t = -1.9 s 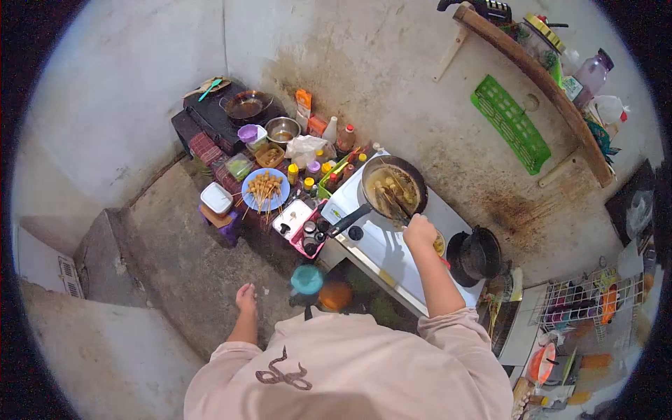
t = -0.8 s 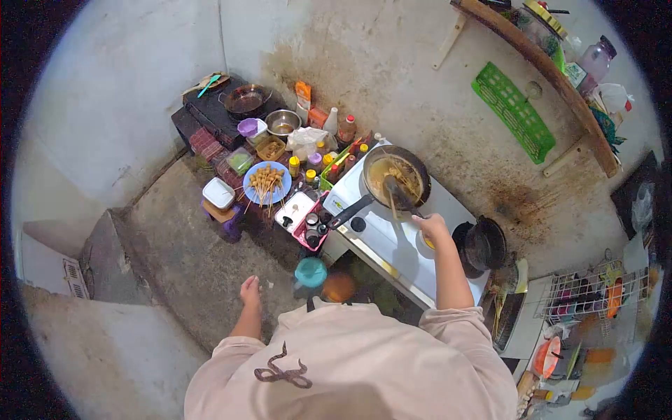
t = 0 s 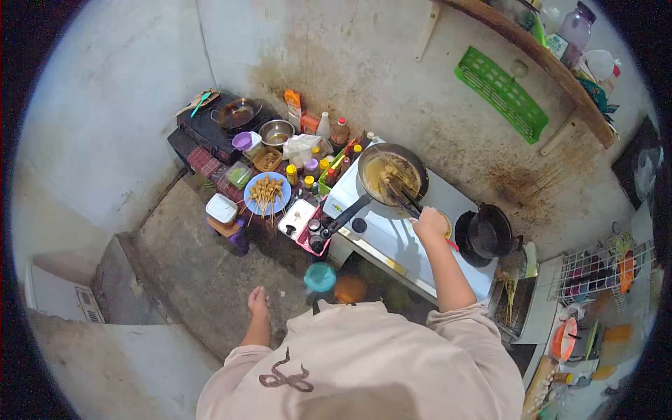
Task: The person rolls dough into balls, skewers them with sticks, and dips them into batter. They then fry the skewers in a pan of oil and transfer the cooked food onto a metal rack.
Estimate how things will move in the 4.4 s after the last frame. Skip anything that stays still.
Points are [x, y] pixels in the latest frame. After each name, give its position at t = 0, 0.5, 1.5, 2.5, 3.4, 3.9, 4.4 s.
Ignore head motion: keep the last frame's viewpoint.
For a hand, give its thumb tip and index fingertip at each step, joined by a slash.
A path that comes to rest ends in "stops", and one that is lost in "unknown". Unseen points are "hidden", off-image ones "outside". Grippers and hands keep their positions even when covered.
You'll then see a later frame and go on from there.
black-handled metal tongs: [405, 199] [404, 200] [436, 196] [435, 195] [405, 190] [401, 201] [401, 194]
right hand: [413, 220]/[426, 216] [412, 221]/[425, 219] [437, 215]/[449, 217] [443, 219]/[452, 213] [409, 212]/[422, 210] [406, 218]/[421, 217] [409, 214]/[421, 212]

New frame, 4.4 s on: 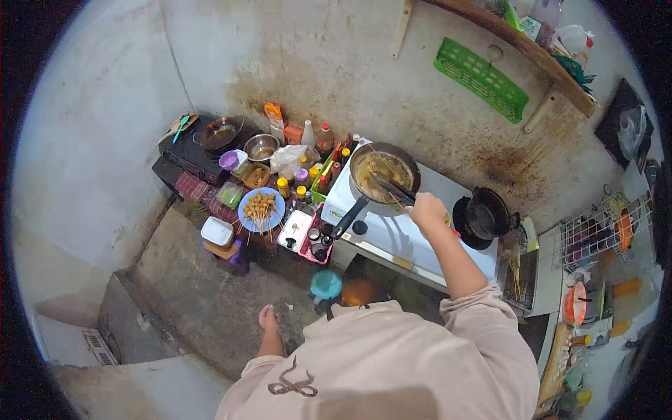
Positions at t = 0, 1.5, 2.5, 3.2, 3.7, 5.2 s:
black-handled metal tongs: [399, 191] [461, 221] [463, 224] [479, 245] [502, 234] [389, 179]
battered dough ball skewer: [380, 181] [442, 219] [440, 222] [455, 218] [476, 198] [374, 185]
left hand: [272, 306]/[269, 305] [293, 307]/[291, 307] [290, 307]/[287, 305] [291, 296]/[287, 294] [289, 293]/[286, 292] [283, 318]/[279, 318]
right hand: [409, 209]/[420, 205] [475, 232]/[484, 223] [480, 234]/[491, 239] [496, 259]/[494, 269] [518, 256]/[513, 265] [405, 190]/[418, 182]

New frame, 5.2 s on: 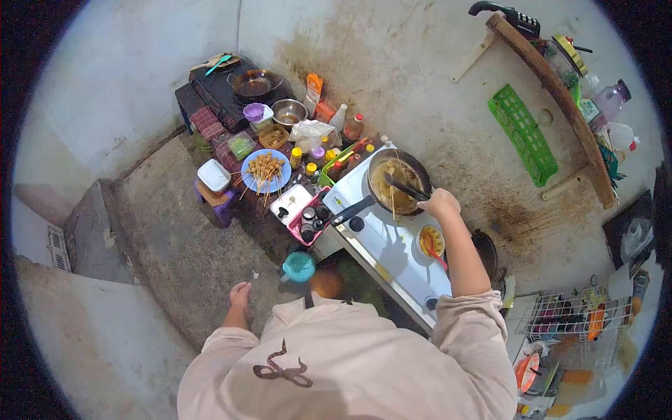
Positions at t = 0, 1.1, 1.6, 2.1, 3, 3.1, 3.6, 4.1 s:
black-handled metal tongs: [407, 189] [413, 191] [429, 205] [429, 208] [431, 217] [437, 217] [462, 232] [507, 361]
fried dough ball skewer: hidden hidden hidden hidden [412, 196] [419, 196] [444, 197] [516, 332]
left hand: [250, 284]/[246, 282] [254, 281]/[250, 279] [247, 291]/[244, 290] [247, 291]/[244, 289] [253, 282]/[252, 282] [254, 281]/[253, 282] [270, 291]/[268, 291] [308, 317]/[306, 314]
right hand: [419, 205]/[433, 203] [423, 204]/[440, 205] [429, 220]/[441, 221] [435, 224]/[441, 224] [438, 238]/[436, 237] [440, 239]/[439, 239] [459, 253]/[456, 265] [501, 374]/[500, 376]

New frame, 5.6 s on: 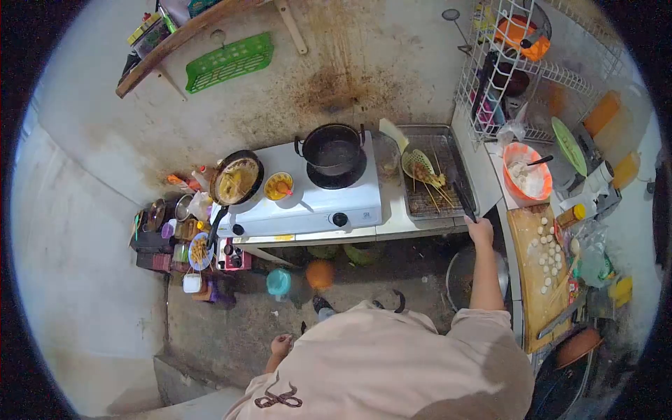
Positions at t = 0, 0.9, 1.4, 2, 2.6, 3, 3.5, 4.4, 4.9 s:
black-handled metal tongs: [463, 201] [460, 198] [453, 194] [438, 187] [453, 189] [445, 157] [235, 190] [210, 180] [227, 182]
fried dough ball skewer: [439, 176] [439, 176] [442, 174] [418, 170] [418, 174] [418, 174] hidden hidden hidden
left hand: [291, 337]/[288, 335] [291, 351]/[289, 352] [292, 341]/[289, 341] [293, 345]/[291, 346] [294, 347]/[292, 348] [278, 339]/[276, 341] [244, 309]/[245, 310] [244, 341]/[246, 343] [270, 354]/[272, 357]
right hand: [466, 218]/[475, 220] [462, 212]/[474, 214] [459, 213]/[469, 214] [446, 203]/[457, 206] [460, 202]/[468, 213] [457, 188]/[458, 190] [247, 202]/[255, 189] [220, 181]/[231, 170] [240, 186]/[252, 174]

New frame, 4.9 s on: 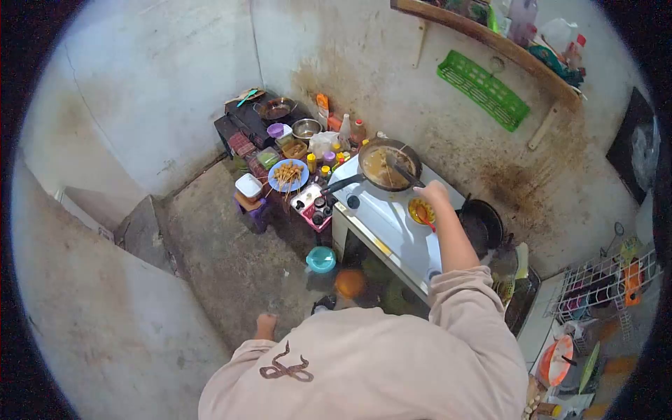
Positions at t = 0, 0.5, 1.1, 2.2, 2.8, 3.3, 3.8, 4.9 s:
black-handled metal tongs: [407, 174] [409, 180] [388, 159] [370, 150] [382, 147] [380, 143] [400, 154] [518, 330]
fried dough ball skewer: hidden hidden hidden hidden [373, 148] [372, 143] [393, 152] [505, 309]
left hand: [276, 316]/[274, 318] [275, 293]/[274, 291] [255, 244]/[255, 244] [257, 241]/[258, 242] [253, 249]/[254, 248] [252, 241]/[253, 241] [260, 248]/[260, 249] [316, 288]/[311, 289]
right hand: [416, 190]/[430, 190] [412, 195]/[424, 196] [394, 176]/[407, 182] [375, 160]/[388, 160] [392, 157]/[394, 158] [396, 155]/[399, 150] [413, 168]/[420, 166] [517, 342]/[516, 352]

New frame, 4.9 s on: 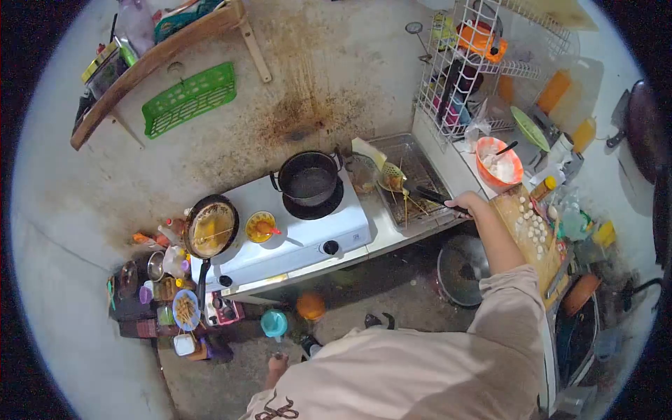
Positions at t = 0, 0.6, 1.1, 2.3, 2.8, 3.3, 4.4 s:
fried dough ball skewer: [405, 193] [403, 215] stops
left hand: [287, 352]/[288, 356] [296, 372]/[292, 373] [292, 372]/[288, 372] [389, 252]/[391, 253] [425, 205]/[429, 209] [446, 199]/[449, 202] [479, 237]/[483, 236]
right hand: [444, 204]/[454, 210] [435, 207]/[449, 212] [452, 199]/[463, 194] [480, 193]/[483, 182] [486, 149]/[496, 150] [545, 138]/[548, 139] [563, 154]/[561, 151]

